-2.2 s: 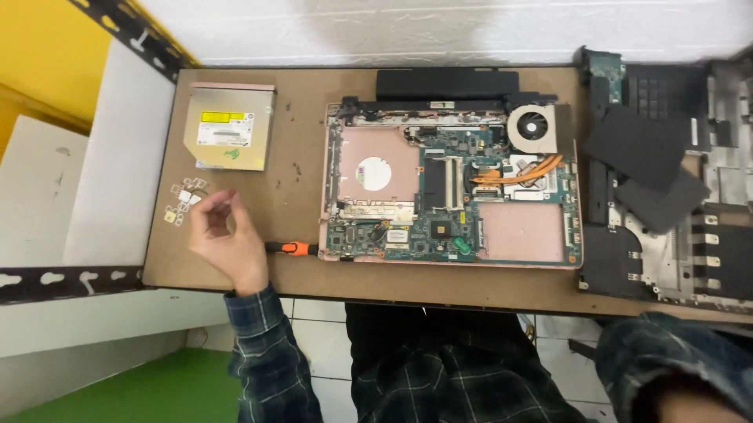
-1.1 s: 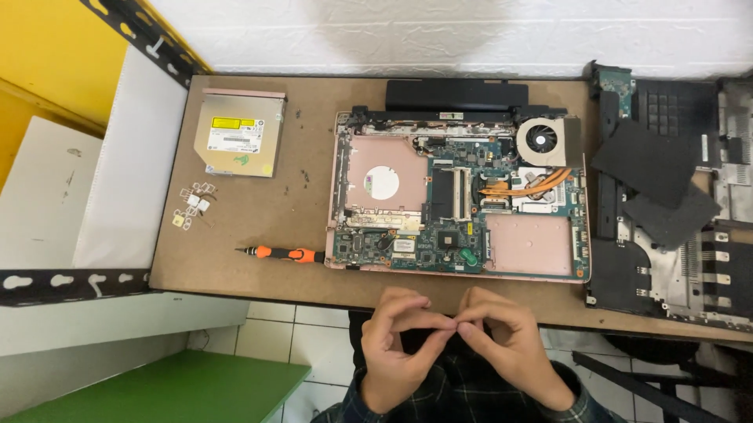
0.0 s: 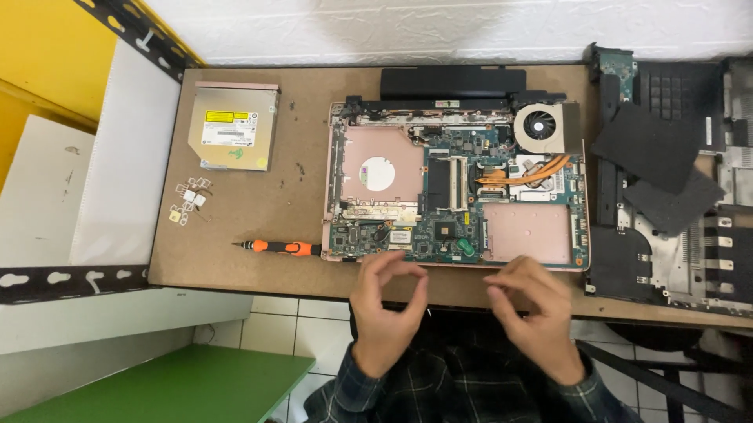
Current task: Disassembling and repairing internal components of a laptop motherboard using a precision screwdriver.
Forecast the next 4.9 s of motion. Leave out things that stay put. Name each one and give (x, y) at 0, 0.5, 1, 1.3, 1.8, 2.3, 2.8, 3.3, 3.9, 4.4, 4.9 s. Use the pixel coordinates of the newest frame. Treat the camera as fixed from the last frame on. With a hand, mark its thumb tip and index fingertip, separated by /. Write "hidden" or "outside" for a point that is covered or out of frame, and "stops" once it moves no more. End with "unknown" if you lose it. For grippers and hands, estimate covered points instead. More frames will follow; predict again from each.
orange and black precision screwdriver: (280, 247) (280, 247) (280, 247) (280, 247) (280, 247) (280, 247) (280, 247) (280, 247) (213, 273) (447, 248) (448, 250)
left hand: (426, 279)/(407, 254) (446, 261)/(446, 242) (485, 252)/(493, 242) (491, 248)/(505, 239) (497, 254)/(505, 249) (481, 260)/(472, 226) (482, 266)/(471, 230) (279, 279)/(283, 240) (233, 275)/(220, 264) (458, 255)/(439, 240) (460, 255)/(444, 242)
right hand: (489, 290)/(486, 283) (498, 267)/(501, 258) (497, 268)/(499, 255) (499, 267)/(502, 260) (499, 266)/(506, 264) (493, 268)/(493, 254) (494, 269)/(491, 255) (490, 270)/(490, 255) (493, 270)/(491, 254) (501, 267)/(493, 255) (503, 267)/(491, 256)

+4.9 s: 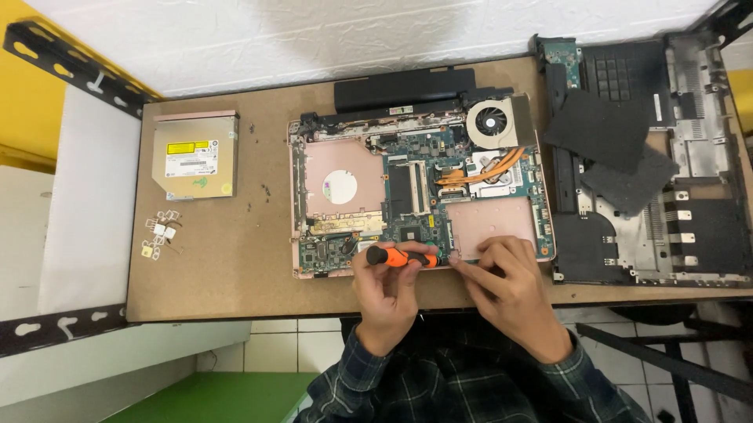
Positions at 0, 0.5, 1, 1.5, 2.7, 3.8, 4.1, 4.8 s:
orange and black precision screwdriver: (404, 257) (410, 259) (421, 263) (429, 253) (454, 238) (464, 249) (464, 241) (461, 251)
left hand: (414, 261)/(396, 250) (419, 264)/(402, 250) (433, 268)/(429, 250) (437, 264)/(437, 236) (476, 261)/(458, 222) (471, 259)/(470, 239) (482, 261)/(468, 233) (475, 261)/(479, 232)
right hand: (466, 266)/(451, 258) (466, 266)/(452, 258) (465, 267)/(453, 260) (458, 268)/(449, 221) (440, 268)/(450, 186) (442, 277)/(452, 179) (438, 277)/(446, 183) (445, 276)/(448, 181)

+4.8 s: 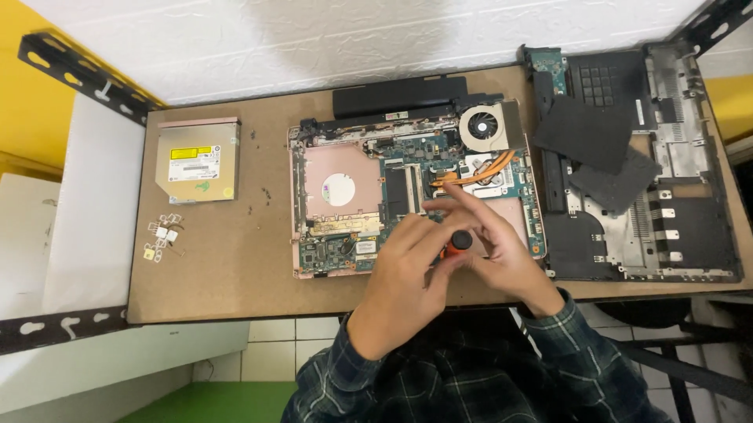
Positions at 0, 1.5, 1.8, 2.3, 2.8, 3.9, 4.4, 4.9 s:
orange and black precision screwdriver: (456, 244) (449, 243) (449, 245) (444, 241) (450, 247) (435, 237) (436, 250) (439, 251)
left hand: (470, 254)/(472, 226) (471, 256)/(464, 235) (476, 259)/(458, 226) (470, 255)/(452, 230) (478, 272)/(462, 226) (461, 245)/(443, 230) (472, 252)/(451, 233) (475, 262)/(447, 224)
right hand: (442, 270)/(443, 180) (437, 273)/(444, 179) (434, 274)/(447, 177) (430, 268)/(441, 180) (436, 266)/(443, 188) (439, 249)/(447, 183) stops

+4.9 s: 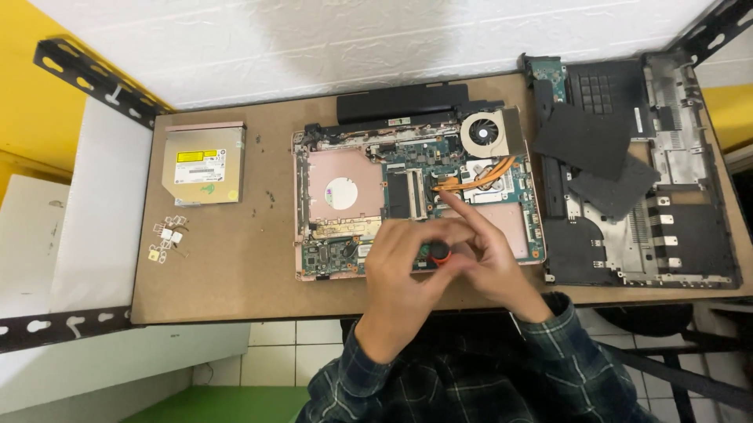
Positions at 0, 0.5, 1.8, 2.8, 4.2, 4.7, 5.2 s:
orange and black precision screwdriver: (439, 254) (448, 245) (450, 256) (459, 261) (448, 258) stops
left hand: (474, 265)/(447, 227) (468, 259)/(460, 231) (475, 276)/(452, 242) (484, 268)/(483, 245) (452, 262)/(457, 247) (463, 260)/(455, 248) (473, 267)/(458, 234)
right hand: (442, 251)/(442, 189) (437, 270)/(438, 196) (452, 264)/(451, 195) (444, 280)/(442, 199) (445, 263)/(438, 201) (453, 263)/(443, 201) (455, 265)/(442, 198)

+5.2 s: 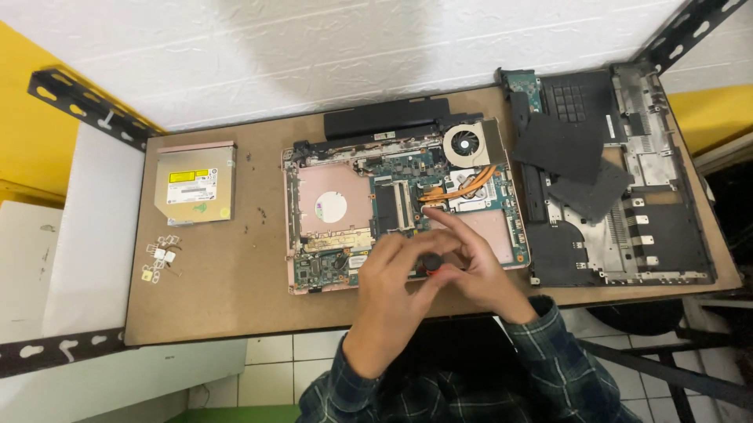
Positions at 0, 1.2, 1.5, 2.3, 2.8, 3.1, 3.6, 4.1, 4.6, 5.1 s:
orange and black precision screwdriver: (432, 266) (441, 261) (444, 253) (439, 249) (445, 260) (433, 259) (435, 256) (435, 262) (445, 260) (422, 261)
left hand: (458, 273)/(443, 241) (455, 268)/(458, 244) (443, 258)/(444, 244) (437, 257)/(443, 240) (449, 263)/(448, 253) (439, 264)/(442, 254) (438, 260)/(441, 247) (455, 267)/(449, 253) (455, 262)/(439, 253) (420, 262)/(430, 263)
right hand: (440, 271)/(427, 208) (446, 266)/(433, 210) (436, 263)/(433, 205) (442, 261)/(431, 202) (432, 265)/(429, 214) (435, 266)/(428, 209) (443, 265)/(428, 207) (436, 266)/(429, 210) (433, 263)/(433, 203) (427, 265)/(429, 207)

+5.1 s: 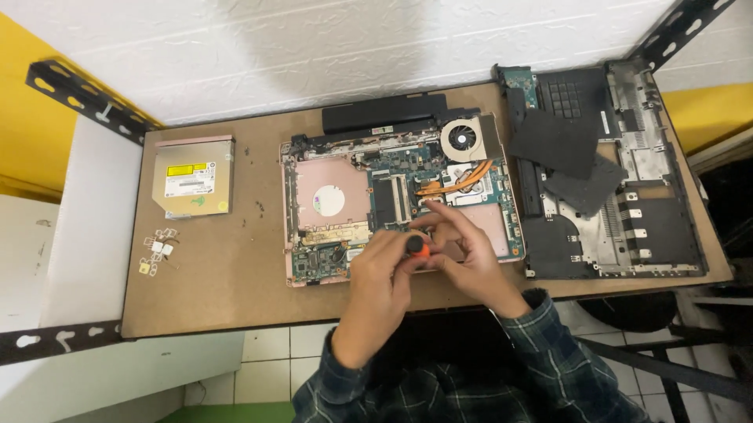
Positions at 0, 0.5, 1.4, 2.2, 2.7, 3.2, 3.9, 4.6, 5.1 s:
orange and black precision screwdriver: (419, 248) (323, 254) (217, 268) (225, 257) stops
left hand: (417, 253)/(427, 253) (322, 250)/(328, 230) (234, 271)/(248, 251) (237, 219)/(240, 218) (224, 216)/(227, 211) (376, 275)/(383, 268) (388, 269)/(387, 262) (367, 267)/(371, 263) (368, 262)/(371, 260)
right hand: (424, 256)/(427, 200) (443, 281)/(439, 268) (440, 282)/(425, 262) (445, 276)/(428, 261) (444, 277)/(433, 261) (444, 277)/(433, 259) (417, 263)/(396, 255) (391, 278)/(368, 231) (386, 277)/(374, 238)

